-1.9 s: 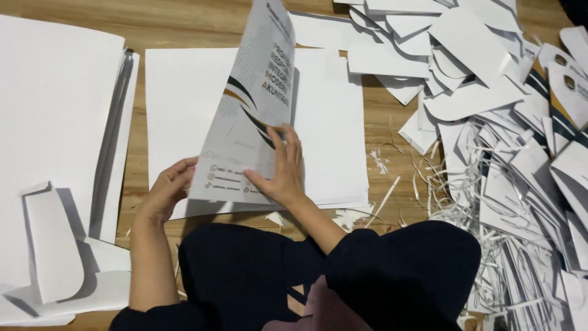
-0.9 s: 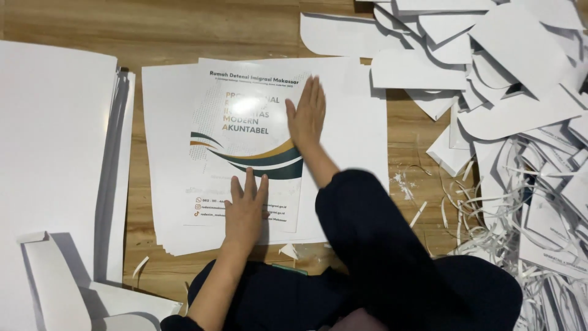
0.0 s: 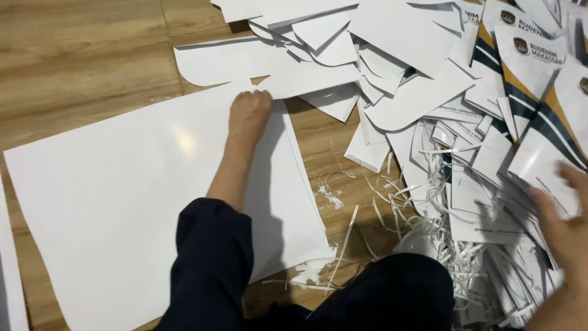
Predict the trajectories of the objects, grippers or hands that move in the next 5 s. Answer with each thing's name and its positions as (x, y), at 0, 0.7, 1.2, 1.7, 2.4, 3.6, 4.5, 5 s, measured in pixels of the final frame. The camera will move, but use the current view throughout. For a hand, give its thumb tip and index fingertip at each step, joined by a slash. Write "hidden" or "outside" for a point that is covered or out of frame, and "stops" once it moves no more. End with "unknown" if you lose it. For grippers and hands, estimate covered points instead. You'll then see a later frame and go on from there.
white paper pocket flap: (308, 81) (223, 264) (228, 248) (236, 242) (216, 226) (213, 237) (231, 228) (231, 221)
left hand: (258, 101)/(261, 107) (199, 293)/(171, 257) (159, 265)/(143, 252) (220, 254)/(222, 246) (218, 258)/(225, 255) (228, 268)/(232, 263) (251, 257)/(257, 255) (259, 254)/(262, 251)
right hand: (532, 192)/(561, 172) (274, 207)/(266, 208) (238, 276)/(242, 271) (248, 235)/(247, 231) (215, 290)/(219, 286) (233, 293)/(236, 293) (256, 285)/(258, 282) (259, 282)/(260, 286)

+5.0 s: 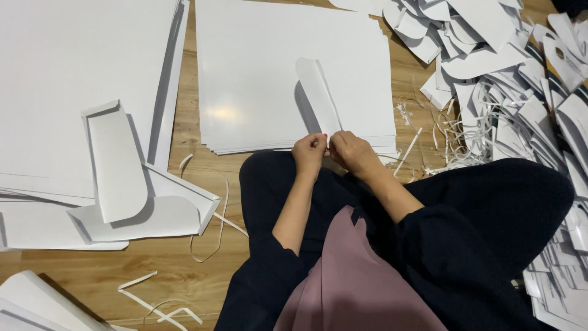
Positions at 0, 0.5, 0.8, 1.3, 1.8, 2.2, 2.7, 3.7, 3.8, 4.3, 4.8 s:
white paper pocket flap: (318, 97) (311, 110) (300, 107) (303, 114) (307, 92) (315, 102) (325, 111) (338, 125) (335, 125) (304, 102) (310, 95)
left hand: (325, 139)/(327, 138) (310, 146)/(309, 145) (300, 144)/(298, 144) (295, 144)/(296, 145) (299, 141)/(299, 144) (300, 147)/(299, 148) (305, 152)/(303, 156) (308, 159)/(306, 162) (308, 159)/(304, 162) (309, 147)/(305, 151) (316, 142)/(314, 146)
right hand: (332, 142)/(334, 143) (349, 129)/(351, 125) (312, 147)/(313, 147) (361, 117)/(364, 115) (521, 105)/(537, 99) (362, 127)/(362, 121) (365, 131)/(363, 128) (513, 55)/(513, 57) outside (420, 130)/(428, 107) (351, 134)/(387, 106)

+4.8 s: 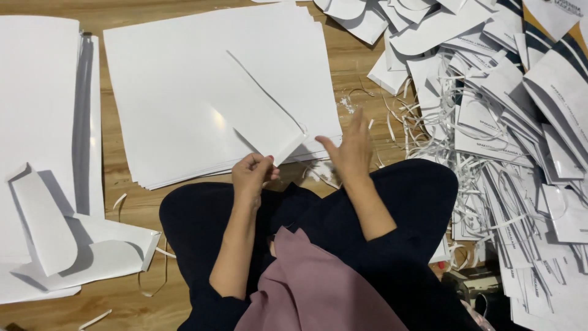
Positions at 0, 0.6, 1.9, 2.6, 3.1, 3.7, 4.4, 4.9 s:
printed paper folder: (219, 87) (219, 87) (219, 87) (219, 87) (219, 87) (219, 87) (216, 89) (230, 84)
white paper pocket flap: (257, 110) (282, 127) (292, 134) (291, 134) (293, 134) (282, 134) (287, 133) hidden
left hand: (271, 161)/(270, 165) (262, 138)/(235, 137) (255, 158)/(249, 154) (252, 157)/(248, 152) (257, 155)/(249, 148) (312, 141)/(310, 119) (281, 153)/(256, 135) (186, 138)/(214, 135)
right hand: (312, 144)/(348, 109) (335, 127)/(334, 125) (335, 141)/(339, 140) (335, 142)/(339, 141) (335, 141)/(339, 140) (313, 134)/(323, 107) (316, 140)/(332, 124) (226, 163)/(227, 136)

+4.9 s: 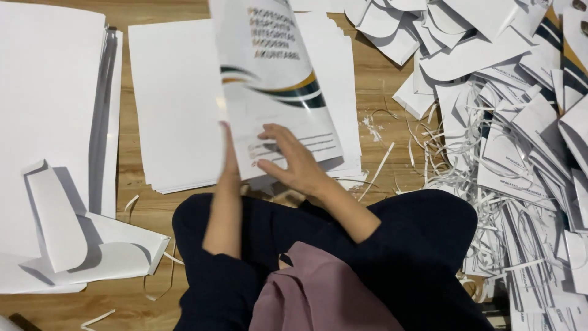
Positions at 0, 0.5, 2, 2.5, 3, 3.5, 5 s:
printed paper folder: (274, 83) (247, 98) hidden hidden hidden hidden hidden
white paper pocket flap: (55, 218) (55, 218) (62, 183) (220, 124) (301, 147) (260, 126) (258, 134)
left hand: (218, 131)/(243, 128) (253, 156)/(226, 120) (94, 201)/(69, 186) (257, 130)/(240, 117) (263, 155)/(239, 134) (270, 157)/(269, 161) (269, 161)/(275, 170)
right hand: (261, 163)/(262, 134) (276, 132)/(290, 101) unknown

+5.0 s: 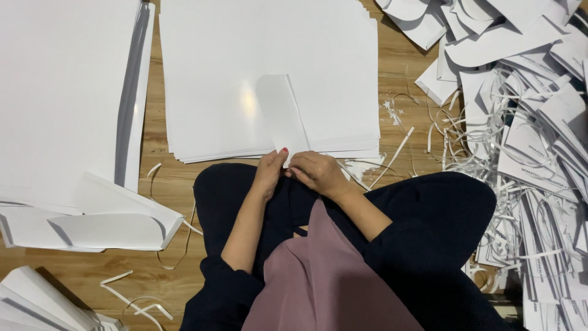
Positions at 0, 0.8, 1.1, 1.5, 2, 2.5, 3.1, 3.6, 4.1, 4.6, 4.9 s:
white paper pocket flap: (281, 115) (293, 108) (298, 122) (308, 126) (318, 116) (320, 121) stops
left hand: (286, 150)/(291, 159) (284, 153)/(293, 161) (292, 154)/(297, 162) (272, 127)/(265, 125) (278, 139)/(274, 139) (280, 140)/(277, 137) (281, 143)/(279, 141) (281, 143)/(278, 138) (282, 141)/(277, 135) (281, 141)/(274, 130) (328, 140)/(329, 118)
right hand: (292, 167)/(291, 164) outside outside (354, 130)/(350, 127) (364, 121)/(368, 115) (364, 129)/(370, 117) (363, 134)/(368, 127) (364, 133)/(368, 126) (364, 133)/(368, 127) (361, 132)/(369, 125) (344, 135)/(343, 109)

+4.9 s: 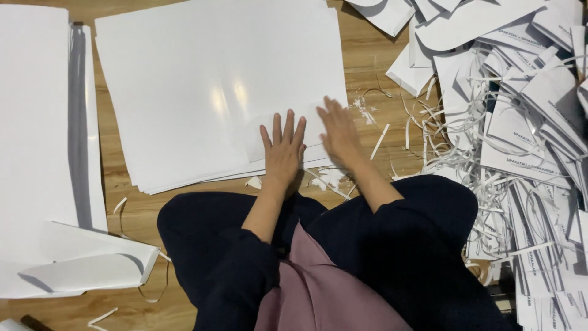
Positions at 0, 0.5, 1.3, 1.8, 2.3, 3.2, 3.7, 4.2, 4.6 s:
printed paper folder: (221, 87) (228, 82) (203, 93) (178, 88) (198, 98) hidden hidden hidden hidden
white paper pocket flap: (83, 273) (83, 273) (83, 273) (83, 273) (83, 273) (83, 273) (83, 273) (80, 282) (93, 287)
white paper pocket flap: (101, 245) (101, 245) (101, 245) (101, 245) (101, 245) (101, 245) (101, 245) (131, 279) (102, 268)
left hand: (304, 143)/(303, 119) (286, 147)/(260, 126) (181, 146)/(180, 140) (228, 158)/(212, 108) (238, 163)/(219, 114) (252, 152)/(239, 126) (207, 163)/(185, 134) (106, 255)/(59, 295) (138, 181)/(113, 173)
right hand: (321, 135)/(317, 107) (327, 130)/(351, 107) (226, 154)/(221, 137) (233, 136)/(245, 97) (197, 49)/(202, 5) unknown

